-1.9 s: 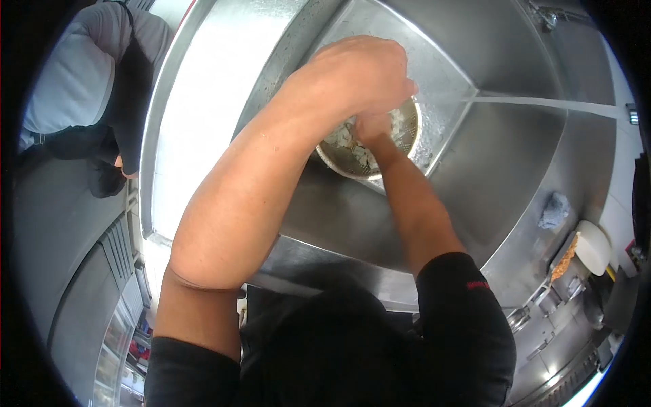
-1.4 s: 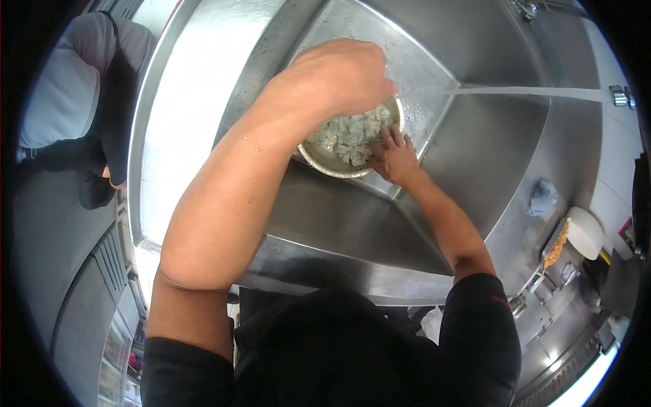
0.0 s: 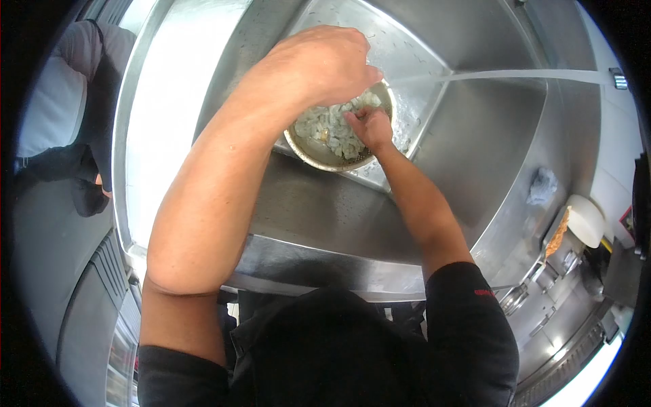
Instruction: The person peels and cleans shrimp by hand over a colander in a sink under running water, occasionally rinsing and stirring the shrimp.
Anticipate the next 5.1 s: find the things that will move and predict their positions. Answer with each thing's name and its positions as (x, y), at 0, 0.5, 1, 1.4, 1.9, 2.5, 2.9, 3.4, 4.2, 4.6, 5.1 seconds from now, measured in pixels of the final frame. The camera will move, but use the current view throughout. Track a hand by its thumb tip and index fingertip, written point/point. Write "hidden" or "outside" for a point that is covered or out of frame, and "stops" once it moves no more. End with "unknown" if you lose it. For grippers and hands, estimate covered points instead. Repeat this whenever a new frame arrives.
raw grey shrimp: hidden hidden hidden (354, 115) (370, 103) (425, 61) (421, 56) (420, 62) (416, 25) (415, 25) (428, 51)
left hand: (373, 72)/(341, 66) (372, 72)/(342, 68) (370, 73)/(342, 68) (372, 74)/(343, 67) (368, 83)/(353, 64) (419, 73)/(411, 56) (420, 71)/(414, 53) (406, 69)/(418, 57) (421, 38)/(418, 0) (408, 34)/outside (425, 59)/(436, 30)
right hand: (349, 117)/(359, 119) (346, 121)/(354, 110) (345, 121)/(349, 109) (345, 120)/(350, 113) (369, 105)/(366, 100) (429, 68)/(447, 41) (438, 67)/(442, 50) (451, 48)/(467, 34) (475, 50)/(458, 42) (429, 35)/(423, 36) (534, 39)/(518, 35)

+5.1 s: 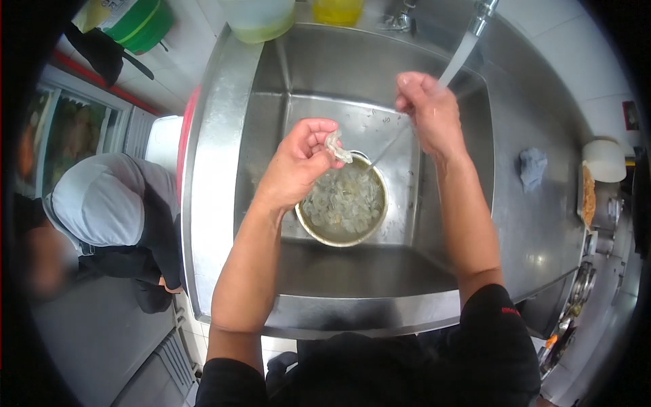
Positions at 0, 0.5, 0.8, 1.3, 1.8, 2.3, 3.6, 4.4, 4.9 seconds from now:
raw grey shrimp: hidden hidden hidden hidden (353, 183) (348, 153) (333, 144) (327, 142) (331, 153)
left hand: (335, 154)/(337, 128) (331, 177)/(321, 169) (325, 170)/(311, 165) (324, 170)/(311, 167) (322, 170)/(314, 164) (337, 164)/(338, 148) (325, 131)/(328, 137) (321, 139)/(327, 136) (325, 143)/(335, 145)
right hand: (402, 77)/(396, 80) (383, 170)/(381, 154) (363, 193)/(363, 185) (379, 192)/(376, 187) (354, 188)/(353, 180) (350, 163)/(346, 143) (347, 154)/(356, 142) (336, 149)/(337, 145) (373, 113)/(371, 114)

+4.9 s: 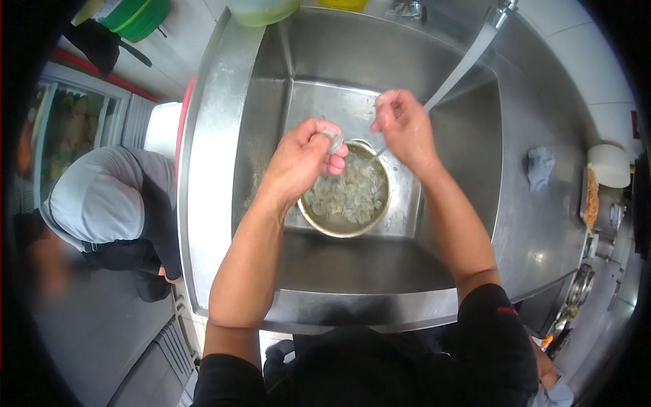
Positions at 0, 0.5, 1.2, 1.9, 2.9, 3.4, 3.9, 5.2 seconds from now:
raw grey shrimp: hidden hidden hidden hidden hidden hidden (349, 173) (350, 150)
left hand: (329, 134)/(339, 135) (338, 167)/(323, 167) (333, 165)/(320, 164) (332, 163)/(317, 162) (332, 163)/(318, 161) (332, 163)/(318, 161) (331, 170)/(320, 163) (351, 154)/(349, 153)
right hand: (380, 102)/(378, 104) (371, 207)/(358, 186) (349, 181)/(347, 177) (372, 192)/(372, 178) (379, 224)/(369, 209) (358, 185)/(356, 182) (349, 172)/(349, 174) (388, 107)/(399, 89)

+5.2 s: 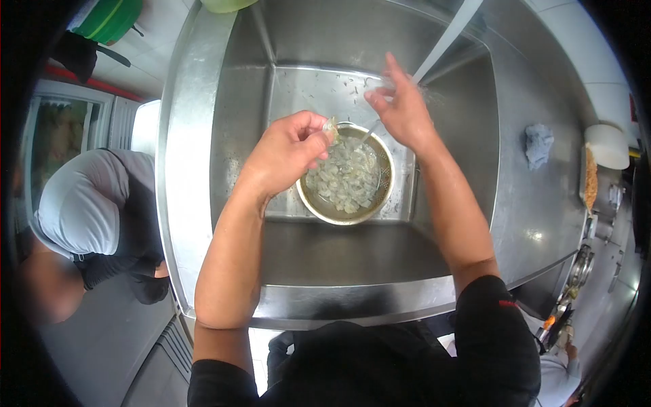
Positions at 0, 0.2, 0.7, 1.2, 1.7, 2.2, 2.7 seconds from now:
raw grey shrimp: (330, 130) (325, 125) (326, 117) (323, 117) (318, 126) (318, 122) (319, 117)
left hand: (331, 134)/(330, 134) (325, 126)/(327, 129) (326, 129)/(322, 125) (325, 125)/(327, 122) (313, 117)/(322, 118) (319, 121)/(320, 112) (314, 119)/(316, 112)
right hand: (370, 82)/(382, 63) (341, 125)/(345, 111) (337, 128)/(333, 123) (371, 62)/(371, 66) (338, 107)/(331, 94) (328, 118)/(323, 106) (364, 74)/(362, 72)

